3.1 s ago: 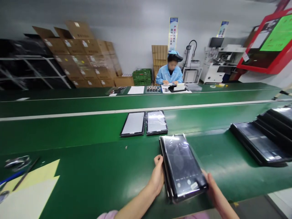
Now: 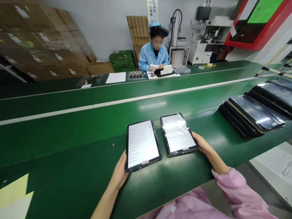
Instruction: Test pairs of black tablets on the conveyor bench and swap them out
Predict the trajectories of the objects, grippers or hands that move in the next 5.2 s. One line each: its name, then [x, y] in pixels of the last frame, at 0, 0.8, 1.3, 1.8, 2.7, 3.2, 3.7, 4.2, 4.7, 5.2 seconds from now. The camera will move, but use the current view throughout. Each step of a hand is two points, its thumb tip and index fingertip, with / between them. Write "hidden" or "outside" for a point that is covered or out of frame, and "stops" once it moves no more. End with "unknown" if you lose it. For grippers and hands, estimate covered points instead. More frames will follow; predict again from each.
black tablet: [143, 144] [136, 174] [137, 174] [140, 176] stops
black tablet: [178, 134] [178, 159] stops
left hand: [126, 151]/[130, 147] [113, 191]/[121, 180] [121, 181]/[127, 179] [97, 213]/[101, 193] [123, 180]/[124, 161] [159, 155]/[160, 138] [157, 162]/[158, 143] [146, 153]/[144, 144] [151, 135]/[152, 138] [152, 132]/[150, 142]
right hand: [189, 130]/[186, 133] [193, 176]/[182, 167] [186, 178]/[178, 166] [187, 176]/[179, 162] [187, 167]/[182, 155] [184, 126]/[176, 126] [176, 132]/[173, 135] [180, 129]/[178, 136] [195, 118]/[185, 123] [184, 122]/[183, 127]

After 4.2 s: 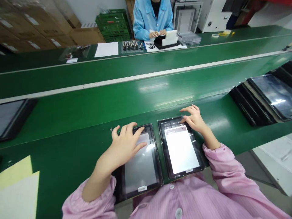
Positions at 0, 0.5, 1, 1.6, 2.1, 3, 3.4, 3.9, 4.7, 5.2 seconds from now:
left hand: [145, 140]/[143, 130] [150, 122]/[152, 124] [152, 118]/[150, 128] [157, 132]/[154, 132] [151, 129]/[150, 129] [143, 129]/[154, 127] [143, 132]/[153, 121] [149, 150]/[156, 125] [159, 148]/[156, 136] [153, 136]/[154, 133]
right hand: [184, 116]/[180, 123] [203, 104]/[190, 109] [188, 108]/[186, 113] [184, 112]/[183, 119] [182, 110]/[180, 113] [183, 118]/[181, 110] [180, 123]/[180, 108] [185, 139]/[187, 117] [190, 133]/[189, 128] [190, 133]/[187, 124]

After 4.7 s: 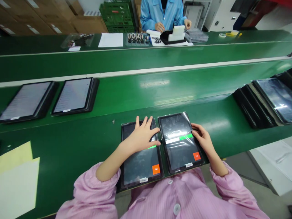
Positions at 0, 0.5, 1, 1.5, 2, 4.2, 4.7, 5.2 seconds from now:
black tablet: [141, 154] [141, 154] [141, 154] [141, 154] [140, 157] [173, 130] [232, 114] [289, 98]
black tablet: [181, 142] [181, 142] [181, 142] [181, 142] [181, 144] [172, 126] [234, 109] [288, 93]
left hand: [160, 143]/[158, 132] [156, 130]/[156, 128] [133, 132]/[140, 120] [144, 133]/[148, 120] [159, 131]/[155, 127] unknown
right hand: [192, 131]/[191, 125] [192, 131]/[189, 122] [193, 129]/[191, 120] [177, 151]/[174, 147] [189, 121]/[188, 117] [185, 122]/[174, 120] unknown

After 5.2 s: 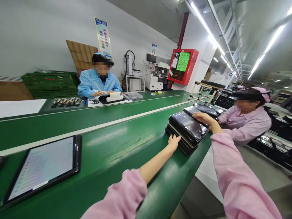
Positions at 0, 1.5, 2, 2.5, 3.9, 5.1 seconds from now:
black tablet: [43, 167] [88, 164] [99, 189] outside outside outside
right hand: [195, 115]/[194, 114] [113, 157]/[102, 161] unknown

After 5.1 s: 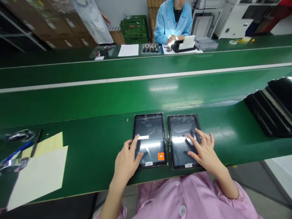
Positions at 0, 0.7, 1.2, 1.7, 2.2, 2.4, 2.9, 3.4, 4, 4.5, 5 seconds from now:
left hand: [141, 151]/[135, 135] [157, 118]/[159, 120] [156, 124]/[159, 120] [157, 122]/[158, 120] [163, 114]/[161, 122] [164, 116]/[159, 122] [167, 121]/[167, 118] [158, 119]/[162, 113] [151, 130]/[157, 111] [154, 118]/[155, 114] [154, 139]/[159, 118]
right hand: [189, 149]/[188, 136] [186, 115]/[183, 111] [187, 118]/[183, 109] [187, 119]/[184, 110] [202, 107]/[203, 103] [199, 110]/[199, 106] [194, 113]/[194, 121] [189, 110]/[190, 112] [186, 129]/[188, 108] [195, 115]/[194, 109] [193, 132]/[198, 118]

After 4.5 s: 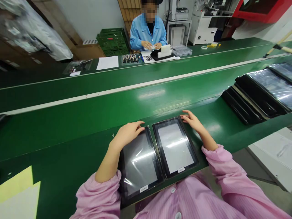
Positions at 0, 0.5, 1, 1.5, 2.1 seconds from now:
left hand: [141, 128]/[143, 123] [145, 149]/[147, 127] [148, 151]/[150, 131] [155, 145]/[153, 138] [140, 136]/[151, 134]
right hand: [181, 117]/[181, 112] [183, 134]/[185, 119] [184, 132]/[184, 125] [184, 131]/[185, 129] [185, 130]/[183, 125]

